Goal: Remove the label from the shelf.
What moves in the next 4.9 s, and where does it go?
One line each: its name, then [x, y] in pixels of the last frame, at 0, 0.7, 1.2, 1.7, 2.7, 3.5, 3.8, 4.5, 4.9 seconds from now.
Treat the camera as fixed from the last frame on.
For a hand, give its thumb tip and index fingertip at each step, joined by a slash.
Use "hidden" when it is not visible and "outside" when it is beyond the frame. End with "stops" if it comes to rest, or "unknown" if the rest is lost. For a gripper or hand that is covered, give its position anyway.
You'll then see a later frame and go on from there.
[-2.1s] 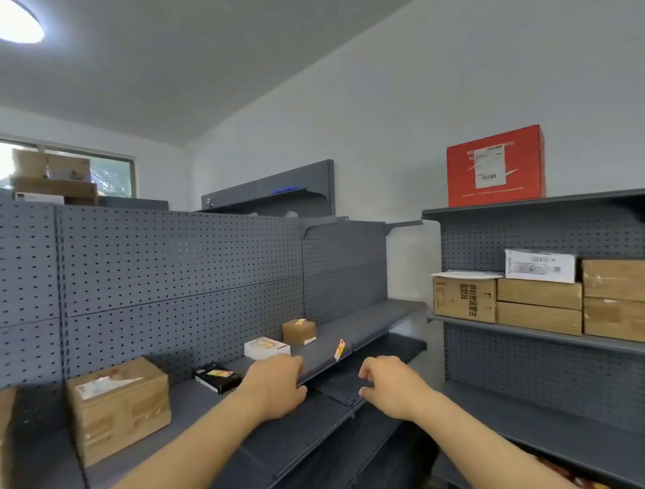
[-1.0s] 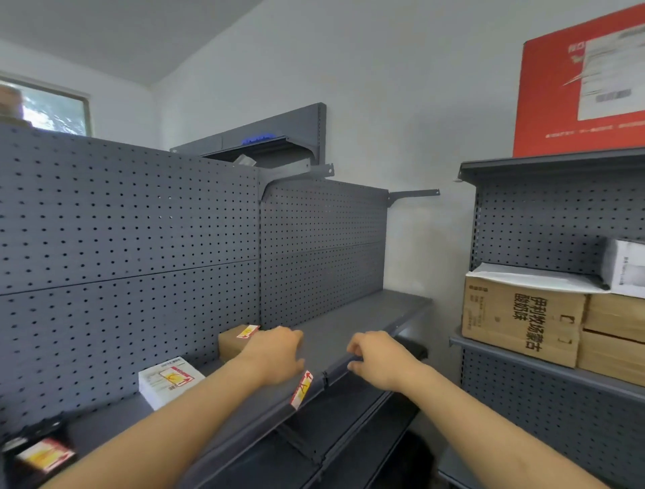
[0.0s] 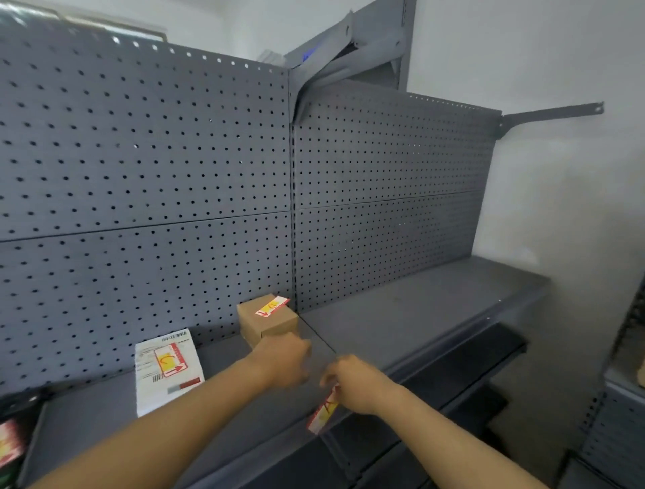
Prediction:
red and yellow label marked A: [324, 411] [324, 375] [242, 382] outside hidden hidden hidden hidden hidden
left hand: [310, 368]/[306, 350] [293, 354]/[287, 341] [194, 384]/[190, 364] outside unknown
right hand: [337, 388]/[322, 381] [334, 355]/[327, 360] [255, 358]/[249, 366] outside unknown

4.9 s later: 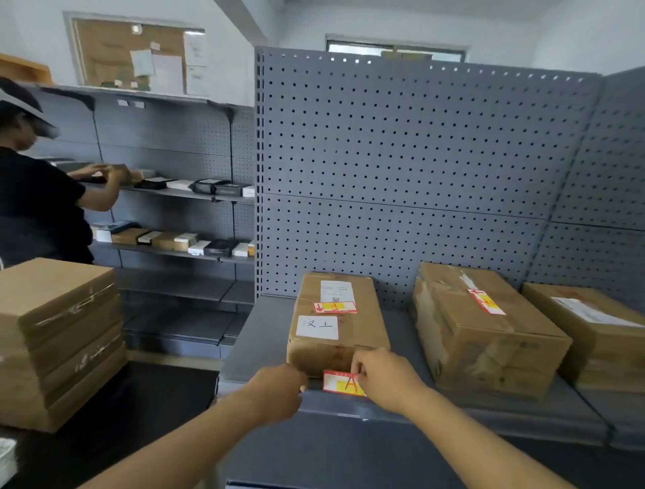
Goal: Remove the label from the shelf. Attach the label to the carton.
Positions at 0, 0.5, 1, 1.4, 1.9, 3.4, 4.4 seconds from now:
red and yellow label marked A: [345, 383] [327, 382] [331, 397] stops
left hand: [298, 390]/[303, 385] [293, 397]/[301, 396] [295, 396]/[303, 393] [327, 363]/[325, 363] [459, 383]/[451, 373] outside outside
right hand: [363, 373]/[353, 378] [343, 367]/[336, 371] [350, 379]/[337, 380] [376, 377]/[364, 371] [508, 400]/[500, 391] outside outside

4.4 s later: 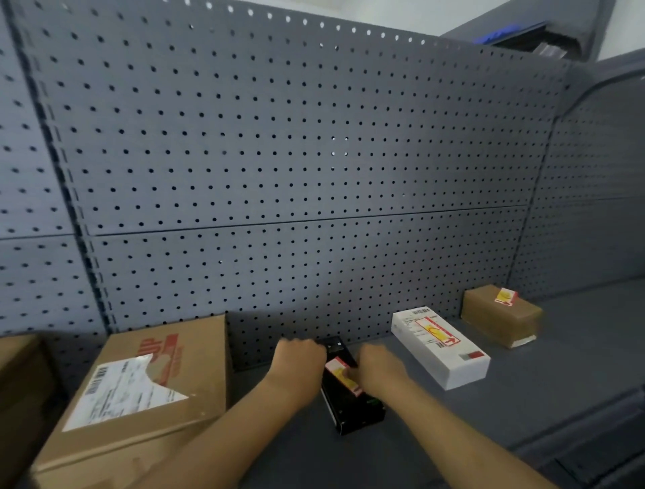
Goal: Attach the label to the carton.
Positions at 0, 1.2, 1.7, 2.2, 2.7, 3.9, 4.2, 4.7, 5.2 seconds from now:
red and yellow label marked B: [345, 375] [136, 437] hidden hidden hidden outside outside hidden hidden
left hand: [311, 362]/[311, 354] [88, 478]/[89, 445] unknown
right hand: [347, 371]/[358, 370] [183, 395]/[172, 406] unknown

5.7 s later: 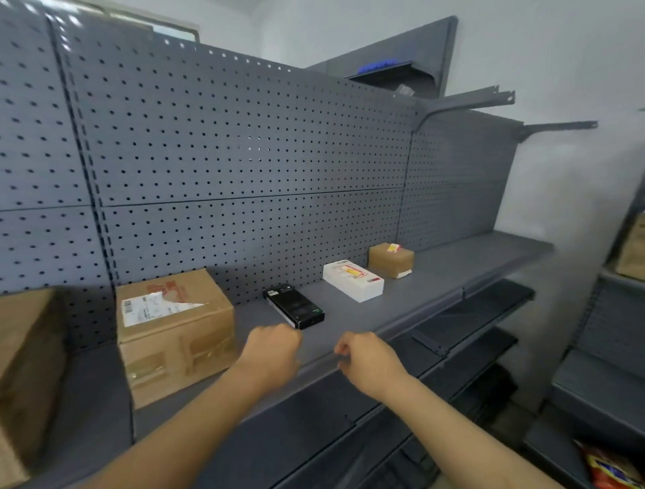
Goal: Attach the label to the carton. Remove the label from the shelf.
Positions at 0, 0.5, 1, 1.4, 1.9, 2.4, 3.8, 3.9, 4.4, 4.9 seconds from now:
red and yellow label marked C: [352, 271] [352, 271] [352, 271] [352, 271] [363, 268] [353, 261] [222, 383] [218, 389] [211, 390] [212, 395]
left hand: [299, 353]/[295, 337] [351, 302]/[343, 297] [357, 270]/[354, 263] [344, 261]/[337, 257] [337, 261]/[332, 259] [338, 262]/[332, 263] [186, 397]/[191, 395] [185, 402]/[188, 404] [189, 415]/[196, 414] [186, 428]/[208, 412]
right hand: [340, 357]/[337, 349] [391, 312]/[385, 306] [380, 273]/[375, 271] [357, 262]/[354, 259] [364, 264]/[366, 269] [357, 257]/[355, 259] [229, 371]/[225, 374] [223, 380]/[219, 382] [223, 381]/[215, 382] [220, 386]/[215, 386]

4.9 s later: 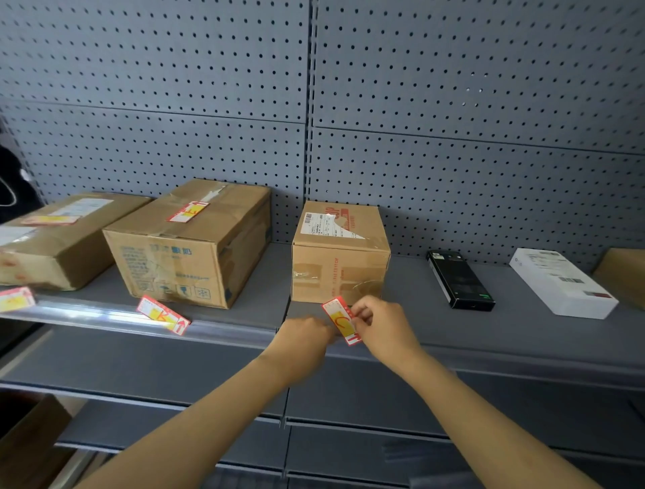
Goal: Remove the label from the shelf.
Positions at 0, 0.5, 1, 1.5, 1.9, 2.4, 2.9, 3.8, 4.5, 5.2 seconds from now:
red and yellow label marked C: [343, 321] [338, 337] stops
red and yellow label marked D: outside outside outside outside outside outside outside [583, 234] [481, 296] [511, 343]
left hand: [317, 335]/[337, 333] [312, 337]/[323, 339] [366, 300]/[366, 308] [562, 312]/[554, 310] outside/[644, 284] outside/[639, 250] outside/[640, 241] [555, 232]/[546, 239] [458, 299]/[444, 294] [478, 343]/[472, 348]
right hand: [353, 318]/[349, 316] [346, 327]/[344, 326] [393, 324]/[389, 315] [615, 337]/[606, 326] outside outside outside [587, 229]/[577, 227] [487, 289]/[473, 288] [512, 334]/[502, 332]

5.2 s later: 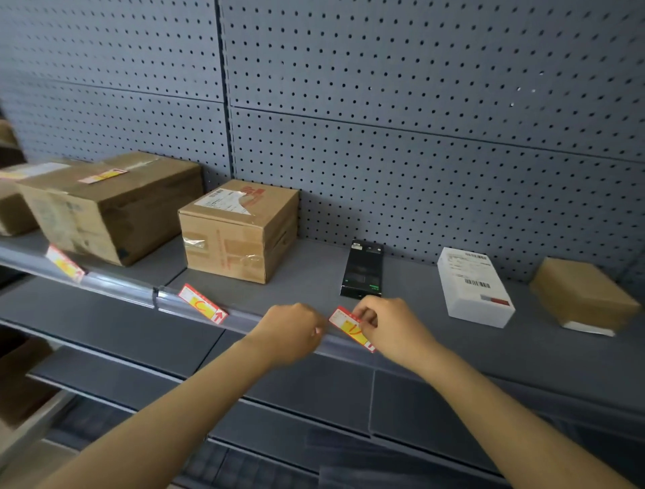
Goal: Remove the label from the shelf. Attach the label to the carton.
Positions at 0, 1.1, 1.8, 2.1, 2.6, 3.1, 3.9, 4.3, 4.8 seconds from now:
red and yellow label marked D: [353, 329] [339, 324] [341, 344] hidden hidden hidden hidden hidden hidden
red and yellow label marked E: [102, 175] [102, 175] [102, 175] [102, 175] [102, 175] [102, 175] [102, 175] [100, 178] [115, 172]
left hand: [319, 325]/[320, 330] [325, 335]/[339, 333] [277, 315]/[288, 298] [214, 307]/[214, 296] outside outside [91, 142]/[100, 140] [86, 142]/[96, 144] [85, 138]/[97, 142]
right hand: [362, 322]/[352, 318] [349, 318]/[343, 312] [340, 313]/[333, 302] [272, 309]/[262, 300] [59, 282]/[57, 273] [14, 176]/[12, 171] [101, 160]/[117, 168] [106, 174]/[90, 174] [119, 168]/[109, 164]

